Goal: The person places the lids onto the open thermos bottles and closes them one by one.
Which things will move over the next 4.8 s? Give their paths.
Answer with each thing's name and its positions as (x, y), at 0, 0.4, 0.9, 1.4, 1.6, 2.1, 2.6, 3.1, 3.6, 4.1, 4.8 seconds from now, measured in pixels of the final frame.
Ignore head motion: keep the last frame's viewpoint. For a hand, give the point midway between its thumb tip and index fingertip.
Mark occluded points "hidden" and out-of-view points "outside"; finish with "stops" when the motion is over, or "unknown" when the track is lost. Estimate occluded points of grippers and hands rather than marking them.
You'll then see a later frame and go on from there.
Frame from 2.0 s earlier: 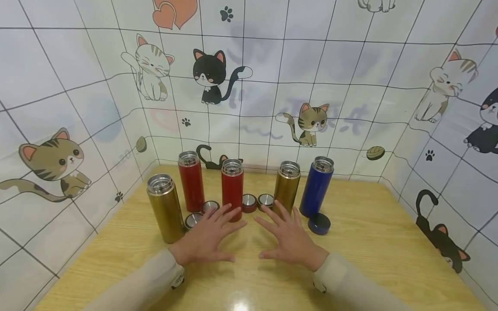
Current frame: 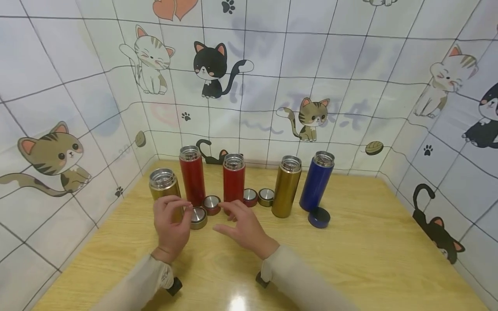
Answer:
gold lid with steel top: (198, 218) (198, 218) (198, 218) (198, 218) (197, 217) (200, 222) (201, 225) (205, 223) (209, 207) (208, 203) (202, 193)
left hand: (191, 204) (172, 193) (158, 183) (165, 182) (166, 184) (170, 184) stops
right hand: (218, 217) (209, 220) (202, 219) (198, 219) (197, 220) (201, 224) (204, 228) (206, 222) (210, 206) (210, 201) (204, 191)

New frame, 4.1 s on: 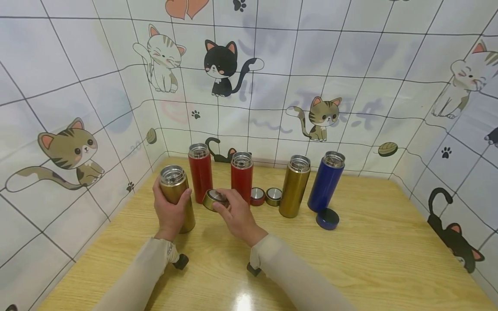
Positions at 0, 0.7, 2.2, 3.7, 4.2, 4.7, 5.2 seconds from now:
gold thermos bottle: (177, 200) (178, 200) (201, 199) (208, 200) stops
gold lid with steel top: (215, 200) (209, 190) (211, 174) (204, 173) stops
left hand: (179, 181) (179, 181) (203, 180) (211, 183) stops
right hand: (218, 198) (212, 188) (215, 173) (205, 169) (207, 172) stops

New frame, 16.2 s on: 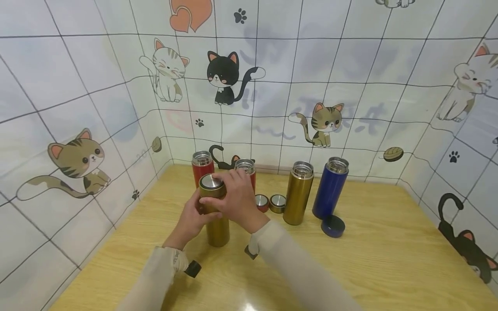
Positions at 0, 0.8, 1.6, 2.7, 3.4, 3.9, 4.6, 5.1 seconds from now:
gold thermos bottle: (215, 214) (216, 214) (215, 215) (216, 216) (215, 215) (212, 210) (205, 203) (199, 198)
gold lid with steel top: (212, 185) (213, 184) (211, 186) (212, 187) (212, 186) (210, 180) (201, 174) (195, 170)
left hand: (220, 198) (220, 200) (220, 201) (221, 201) (220, 198) (215, 193) (208, 188) (201, 185)
right hand: (210, 187) (211, 187) (207, 190) (208, 189) (208, 187) (217, 181) (220, 193) (216, 203)

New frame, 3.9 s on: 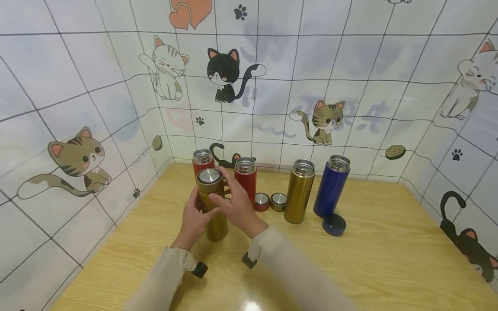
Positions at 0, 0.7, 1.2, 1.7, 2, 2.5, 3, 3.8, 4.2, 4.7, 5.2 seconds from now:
gold thermos bottle: (212, 208) (205, 201) (199, 197) (193, 194) (191, 193) (186, 190) (182, 188) (175, 183) (173, 182) stops
gold lid with steel top: (210, 179) (201, 173) (195, 169) (189, 166) (187, 165) (180, 163) (176, 160) (170, 157) stops
red lid with steel top: hidden hidden hidden (224, 205) (221, 210) (220, 215) (221, 221) (224, 227) (227, 230) (231, 233) (231, 227)
left hand: (216, 192) (208, 187) (202, 183) (196, 181) (193, 180) (186, 177) (183, 176) (177, 172) (174, 171) (166, 176) (180, 181)
right hand: (217, 180) (221, 191) (216, 202) (214, 211) (214, 217) (215, 224) (222, 226) (226, 229) (230, 234) (230, 237) (227, 230)

